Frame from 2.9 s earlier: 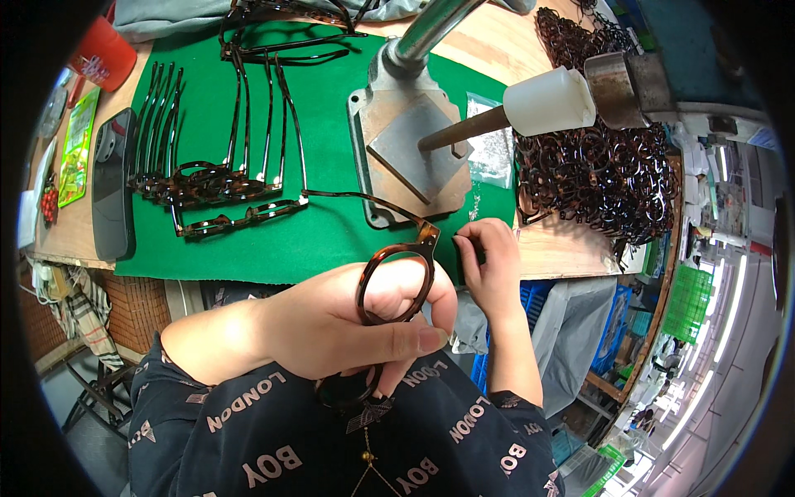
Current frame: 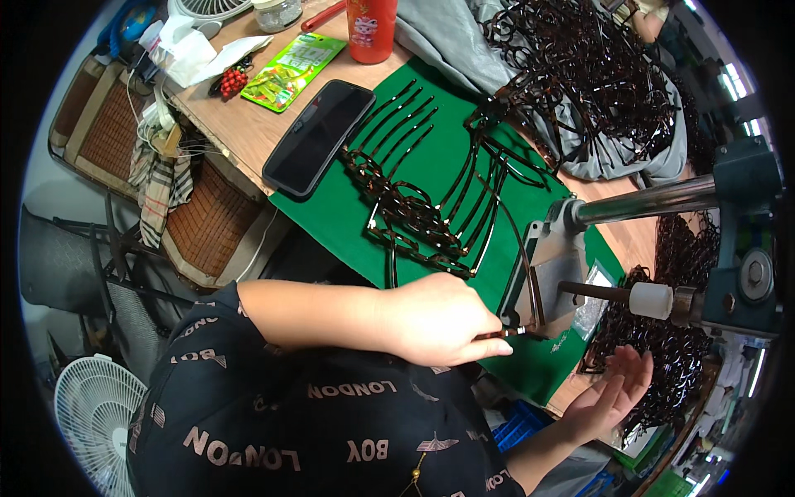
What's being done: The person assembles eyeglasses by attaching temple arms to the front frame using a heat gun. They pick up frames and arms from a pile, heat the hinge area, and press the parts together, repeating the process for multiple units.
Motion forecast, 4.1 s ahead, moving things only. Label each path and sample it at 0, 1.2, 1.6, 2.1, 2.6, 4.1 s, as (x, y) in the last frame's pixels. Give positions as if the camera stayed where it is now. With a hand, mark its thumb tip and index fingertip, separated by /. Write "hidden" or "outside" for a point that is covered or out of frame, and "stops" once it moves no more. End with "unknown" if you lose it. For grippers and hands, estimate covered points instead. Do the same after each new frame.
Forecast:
round tortoiseshell eyeglass frame: (499, 332) (441, 210) (432, 196) (408, 182) (408, 195) (402, 205)
stack of tortoiseshell eyeglass frames: (416, 217) outside (626, 490) (667, 435) (663, 405) hidden
left hand: (505, 358)/(470, 344) (424, 238)/(434, 222) (407, 219)/(422, 202) (378, 207)/(391, 190) (384, 203)/(408, 194) (459, 143)/(466, 122)
right hand: (620, 375)/(644, 352) outside (614, 494)/(625, 491) (658, 431)/(664, 436) (664, 406)/(666, 416) (574, 369)/(577, 361)

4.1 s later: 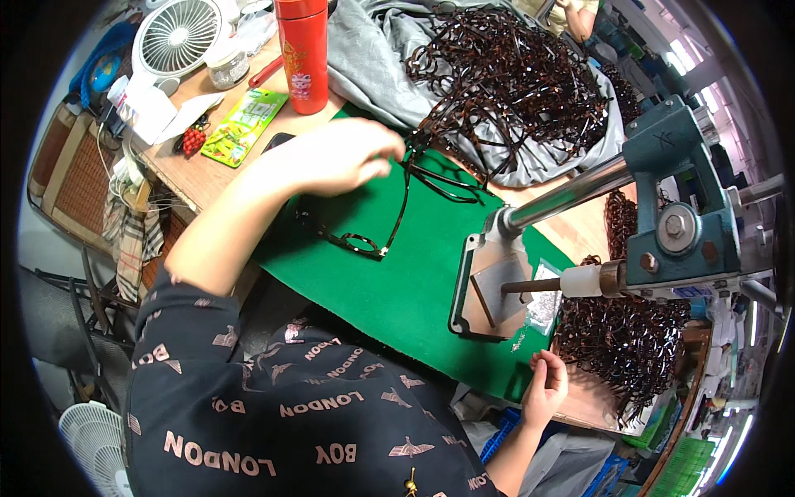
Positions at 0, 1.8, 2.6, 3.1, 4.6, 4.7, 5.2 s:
round tortoiseshell eyeglass frame: hidden (326, 171) (472, 265) (518, 287) (517, 278) stops
left hand: (380, 178)/(386, 157) (342, 77)/(344, 104) (468, 330)/(452, 198) (485, 376)/(526, 281) unknown
right hand: (541, 360)/(542, 352) (506, 358)/(512, 357) (509, 359)/(514, 358) (500, 365)/(508, 361) (502, 348)/(507, 345) (502, 347)/(507, 342) (510, 351)/(512, 347)

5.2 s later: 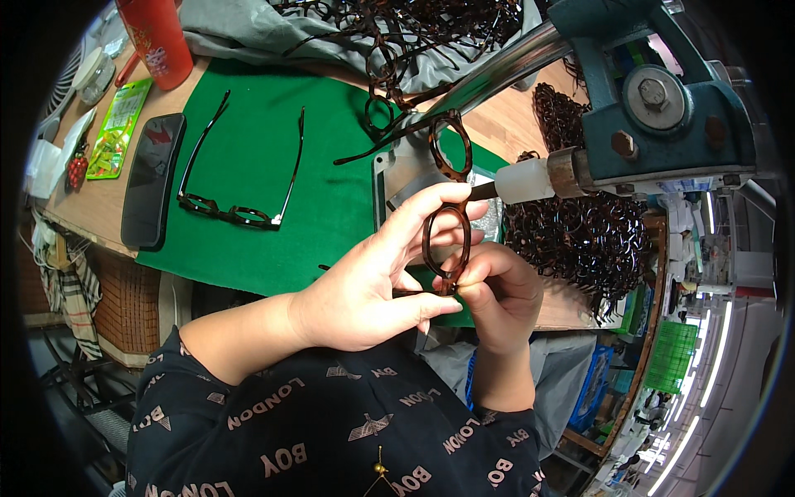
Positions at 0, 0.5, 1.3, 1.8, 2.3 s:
round tortoiseshell eyeglass frame: (450, 193) (450, 192) (461, 180) (506, 109) (521, 125)
right hand: (458, 286)/(460, 280) (461, 284)/(465, 279) (474, 271)/(475, 264) unknown

